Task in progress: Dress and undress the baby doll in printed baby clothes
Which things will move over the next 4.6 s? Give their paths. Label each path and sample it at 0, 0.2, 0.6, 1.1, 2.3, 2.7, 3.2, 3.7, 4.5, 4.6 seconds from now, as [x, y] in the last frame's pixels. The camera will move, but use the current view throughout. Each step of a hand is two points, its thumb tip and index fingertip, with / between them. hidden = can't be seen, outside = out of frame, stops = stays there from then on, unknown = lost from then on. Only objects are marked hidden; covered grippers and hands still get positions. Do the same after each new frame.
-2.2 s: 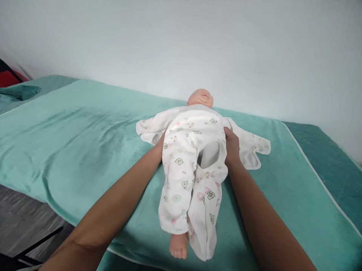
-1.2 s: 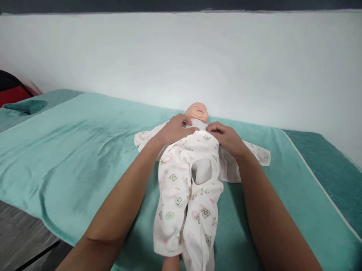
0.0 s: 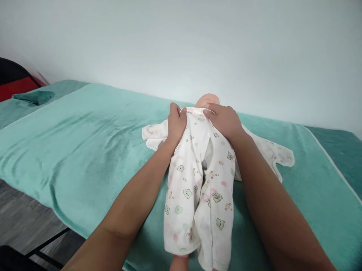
left hand: [183, 108]/[179, 112] [184, 111]/[179, 114] [185, 112]/[180, 116] [190, 115]/[189, 119] [188, 120]/[186, 122] [196, 122]/[195, 120] [190, 115]/[188, 119] [179, 129]/[180, 125] [162, 230]/[165, 229] [160, 236]/[160, 236]
right hand: [205, 111]/[211, 119] [208, 116]/[216, 124] [215, 124]/[219, 128] [215, 116]/[217, 120] [212, 114]/[223, 124] [212, 113]/[222, 124] [215, 115]/[221, 122] [225, 127]/[217, 118] [192, 244]/[182, 242] [191, 251]/[180, 245]

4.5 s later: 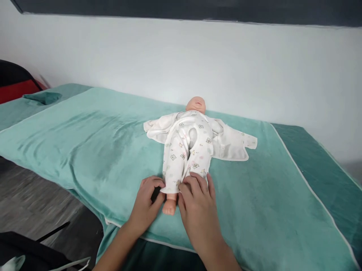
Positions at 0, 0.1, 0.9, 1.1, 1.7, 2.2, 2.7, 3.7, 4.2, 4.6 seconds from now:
printed baby pants: [188, 154] [187, 153] [189, 154] [189, 158] [188, 165] [188, 167] [186, 164] [187, 163] [191, 161] [192, 156]
left hand: [162, 189]/[164, 188] [161, 191]/[162, 190] [183, 200]/[192, 195] [184, 209]/[193, 206] [161, 192]/[164, 201] [189, 111]/[187, 114] [182, 111]/[177, 114] [175, 140]/[178, 128] [180, 146]/[182, 146] [183, 140]/[184, 134]
right hand: [183, 191]/[177, 191] [183, 193]/[175, 191] [203, 199]/[200, 196] [208, 209]/[205, 209] [213, 176]/[211, 173] [205, 118]/[201, 115] [204, 118]/[200, 114] [207, 147]/[203, 137] [203, 155]/[200, 155] [202, 155]/[198, 150]

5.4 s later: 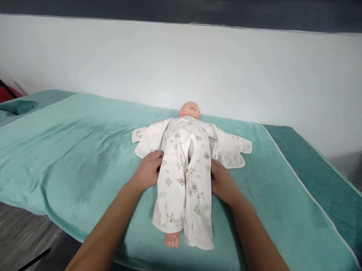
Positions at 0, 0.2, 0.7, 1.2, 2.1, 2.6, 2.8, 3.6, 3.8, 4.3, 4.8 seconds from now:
printed baby shirt: [216, 142] [214, 141] [216, 143] [198, 136] [191, 138] [187, 130] [189, 138] stops
left hand: [167, 166]/[166, 168] [163, 164]/[164, 169] [151, 152]/[155, 151] [145, 149]/[139, 145] [136, 145]/[132, 149] [189, 141]/[184, 146] [193, 163]/[190, 166] [187, 114]/[188, 119] [191, 117]/[191, 120] [194, 112]/[194, 115] [190, 114]/[193, 112]
right hand: [202, 172]/[196, 168] [207, 166]/[203, 168] [230, 155]/[235, 155] [196, 162]/[195, 155] [193, 127]/[195, 119] [193, 131]/[195, 119] [195, 132]/[195, 121] [192, 117]/[195, 121] [197, 118]/[196, 121] [196, 113]/[195, 115] [194, 115]/[191, 116]

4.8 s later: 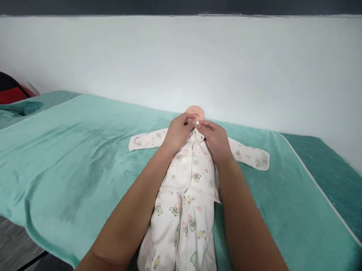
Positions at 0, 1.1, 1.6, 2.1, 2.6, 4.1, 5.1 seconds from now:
left hand: [194, 122]/[197, 119] [189, 128]/[192, 129] [186, 129]/[197, 129] [184, 133]/[190, 133] [193, 141]/[191, 143] [189, 156]/[186, 156] [191, 160]/[187, 161]
right hand: [198, 124]/[195, 124] [192, 134]/[193, 134] [190, 139]/[188, 133] [195, 144]/[198, 149] [197, 139]/[199, 143] [191, 166]/[201, 168] [190, 166]/[194, 160]

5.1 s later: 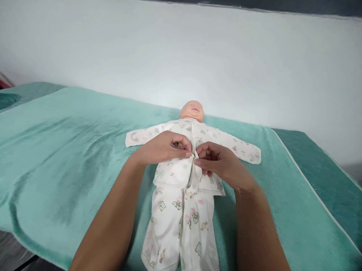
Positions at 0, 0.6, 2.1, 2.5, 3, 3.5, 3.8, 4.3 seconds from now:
left hand: [193, 154]/[189, 156] [195, 157]/[192, 153] [190, 156]/[186, 149] [186, 159]/[184, 151] stops

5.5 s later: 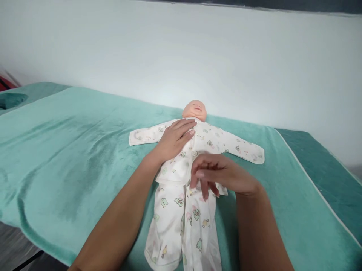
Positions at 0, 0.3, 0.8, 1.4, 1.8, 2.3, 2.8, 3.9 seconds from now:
printed baby pants: [185, 205] [185, 205] [185, 205] [185, 205] [185, 205] [183, 200] [183, 209] [186, 196]
left hand: [193, 131]/[199, 123] [185, 125]/[189, 119] [148, 138]/[145, 127] [124, 139]/[127, 129] [136, 197]/[142, 193] [148, 256]/[151, 255] [123, 269]/[126, 268] [178, 142]/[174, 136]
right hand: [194, 169]/[196, 173] [210, 135]/[208, 128] [227, 145]/[228, 136] [255, 154]/[258, 151] [205, 239]/[202, 234] [182, 269]/outside outside [218, 151]/[212, 150]

